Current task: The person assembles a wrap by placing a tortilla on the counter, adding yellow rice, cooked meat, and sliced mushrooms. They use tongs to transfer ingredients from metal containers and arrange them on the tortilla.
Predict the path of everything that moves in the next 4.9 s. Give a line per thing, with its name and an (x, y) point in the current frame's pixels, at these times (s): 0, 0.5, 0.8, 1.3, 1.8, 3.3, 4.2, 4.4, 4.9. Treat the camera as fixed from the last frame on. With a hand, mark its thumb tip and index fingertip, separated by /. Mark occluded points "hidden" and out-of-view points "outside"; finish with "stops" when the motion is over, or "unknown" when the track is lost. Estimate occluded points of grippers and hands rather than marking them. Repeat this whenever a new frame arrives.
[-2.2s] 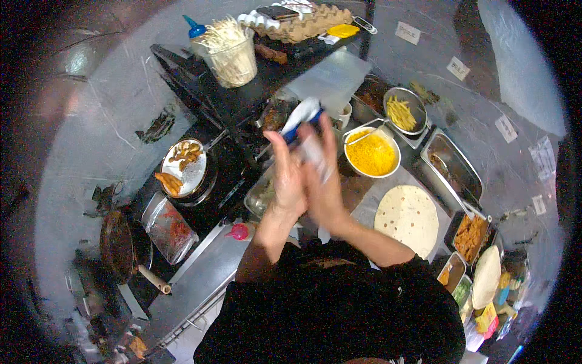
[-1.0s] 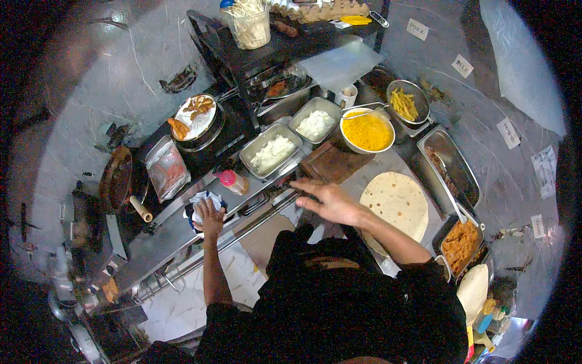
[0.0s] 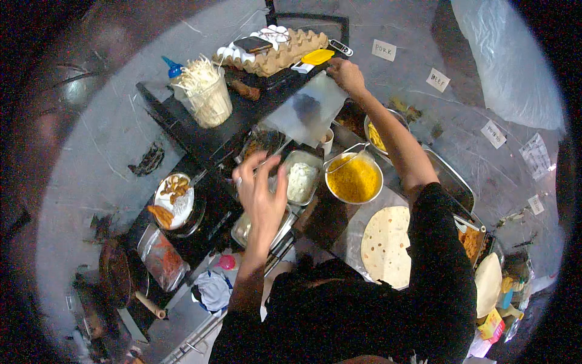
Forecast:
translucent plastic sheet: (307, 109) (311, 112) (305, 115) (309, 111) (291, 121) (294, 123) (285, 123) stops
left hand: (281, 173)/(275, 161) (300, 142)/(291, 132) (297, 137)/(287, 133) (285, 127)/(276, 119) (276, 145)/(256, 132) (293, 100)/(288, 97) (315, 95)/(318, 86) (324, 88)/(322, 82) (325, 81)/(323, 81)
right hand: (328, 71)/(330, 64) (339, 105)/(343, 108) (334, 112)/(331, 116) (328, 113)/(326, 118) (301, 125)/(304, 128) (325, 94)/(323, 88) (324, 92)/(328, 91) (329, 90)/(333, 88) (332, 94)/(332, 90)

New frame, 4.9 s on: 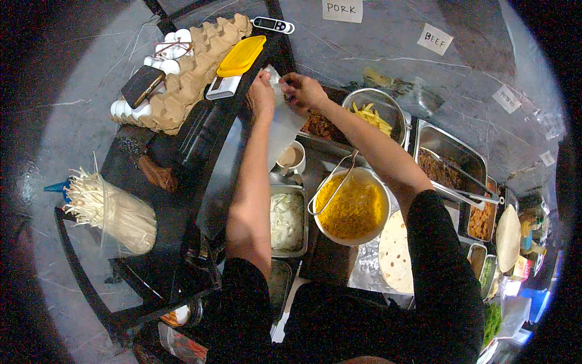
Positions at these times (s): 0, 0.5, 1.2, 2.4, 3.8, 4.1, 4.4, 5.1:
translucent plastic sheet: (238, 159) (238, 159) (238, 159) (238, 159) (228, 148) (225, 139) (243, 156) (243, 156)
large flour tortilla: (397, 253) (397, 253) (397, 253) (397, 253) (397, 253) (397, 253) (405, 242) (403, 239)
sheet of wrapping paper: (382, 257) (382, 257) (382, 257) (382, 257) (382, 257) (382, 257) (400, 244) (401, 240)
left hand: (270, 76)/(267, 76) (259, 73)/(260, 83) (316, 81)/(311, 81) (276, 86)/(271, 83) (224, 90)/(225, 101) (210, 108)/(202, 116) (355, 202)/(350, 182) (381, 207)/(374, 203)
right hand: (284, 90)/(283, 84) (281, 87)/(283, 80) (285, 78)/(284, 80) (274, 81)/(281, 85) (426, 159)/(424, 144) (430, 252)/(431, 242) (436, 263)/(440, 251) (452, 231)/(457, 222)

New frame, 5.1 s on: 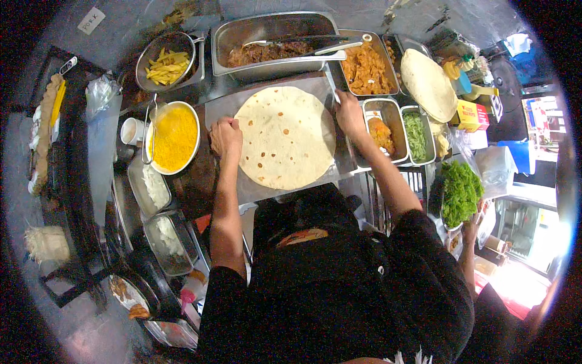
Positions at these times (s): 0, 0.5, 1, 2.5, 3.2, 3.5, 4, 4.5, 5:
clear plastic cup: hidden hidden hidden (175, 116) (179, 121) (182, 125) (172, 123) (172, 122) (275, 126)
left hand: (235, 121)/(228, 121) (234, 127)/(227, 124) (230, 165)/(225, 170) (173, 125)/(161, 113) (186, 154)/(171, 145) (183, 142)/(167, 136) (155, 140)/(147, 125) (159, 148)/(158, 140) (216, 136)/(220, 134)
right hand: (336, 102)/(337, 91) (323, 89)/(329, 81) (296, 86)/(298, 83) (180, 114)/(183, 102) (180, 123)/(174, 106) (187, 133)/(178, 117) (178, 119)/(178, 108) (175, 115)/(173, 108) (287, 124)/(280, 110)

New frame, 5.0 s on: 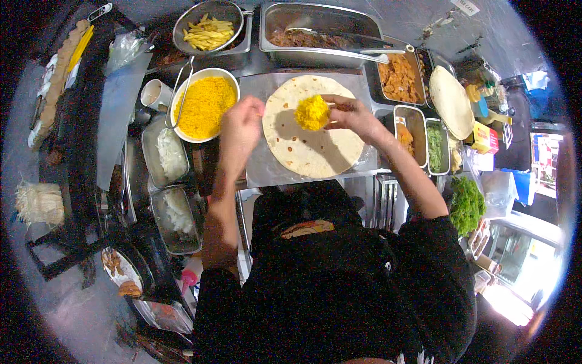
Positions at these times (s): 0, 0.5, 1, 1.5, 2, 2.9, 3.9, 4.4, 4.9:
clear plastic cup: (312, 113) (319, 126) (348, 129) (358, 126) (341, 130) (208, 99) stops
left hand: (253, 111)/(257, 110) (297, 136)/(295, 115) (300, 136)/(301, 118) (299, 125)/(303, 116) (290, 128)/(302, 116) (299, 127)/(302, 121) (302, 123)/(304, 116) (298, 111)/(301, 106) (311, 121)/(313, 114)
right hand: (327, 112)/(319, 98) (315, 137)/(316, 113) (341, 140)/(343, 115) (349, 139)/(354, 114) (340, 143)/(335, 120) (328, 126)/(331, 122) (320, 127)/(315, 119) (333, 116)/(321, 103) (336, 125)/(327, 116)

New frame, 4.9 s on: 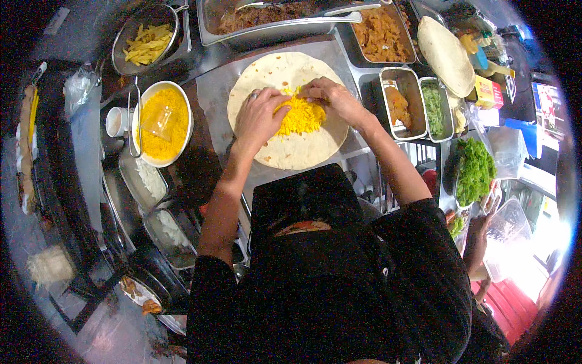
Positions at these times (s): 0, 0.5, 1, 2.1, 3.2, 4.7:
left hand: (285, 105)/(285, 97) (266, 117)/(267, 106) (260, 109)/(257, 93) (280, 122)/(278, 112) (250, 120)/(251, 110) (268, 121)/(264, 114)
right hand: (315, 103)/(302, 96) (319, 112)/(316, 103) (315, 93)/(308, 80) (317, 116)/(316, 110) (304, 120)/(297, 112) (179, 126)/(174, 100)

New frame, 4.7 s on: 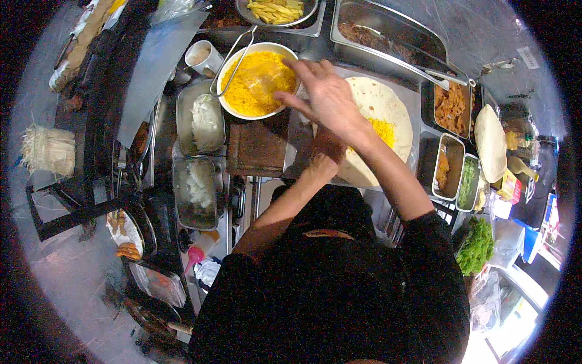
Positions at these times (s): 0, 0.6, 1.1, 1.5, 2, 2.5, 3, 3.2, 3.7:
clear plastic cup: (268, 82) (268, 74) (269, 70) (381, 102) (363, 135) (412, 136) (322, 68) (278, 76) (268, 87)
left hand: (343, 132)/(341, 124) (249, 99)/(245, 95) (252, 61)/(253, 50) (326, 114)/(330, 106) (335, 144)/(335, 128) (345, 134)/(347, 125) (351, 140)/(355, 132) (353, 142)/(359, 131) (362, 138)/(360, 142)
right hand: (282, 92)/(289, 67) (269, 88)/(270, 59) (279, 65)/(285, 58) (377, 114)/(383, 87) (361, 154)/(364, 125) (416, 125)/(417, 115) (332, 77)/(337, 49) (284, 81)/(285, 48) (380, 102)/(379, 86)

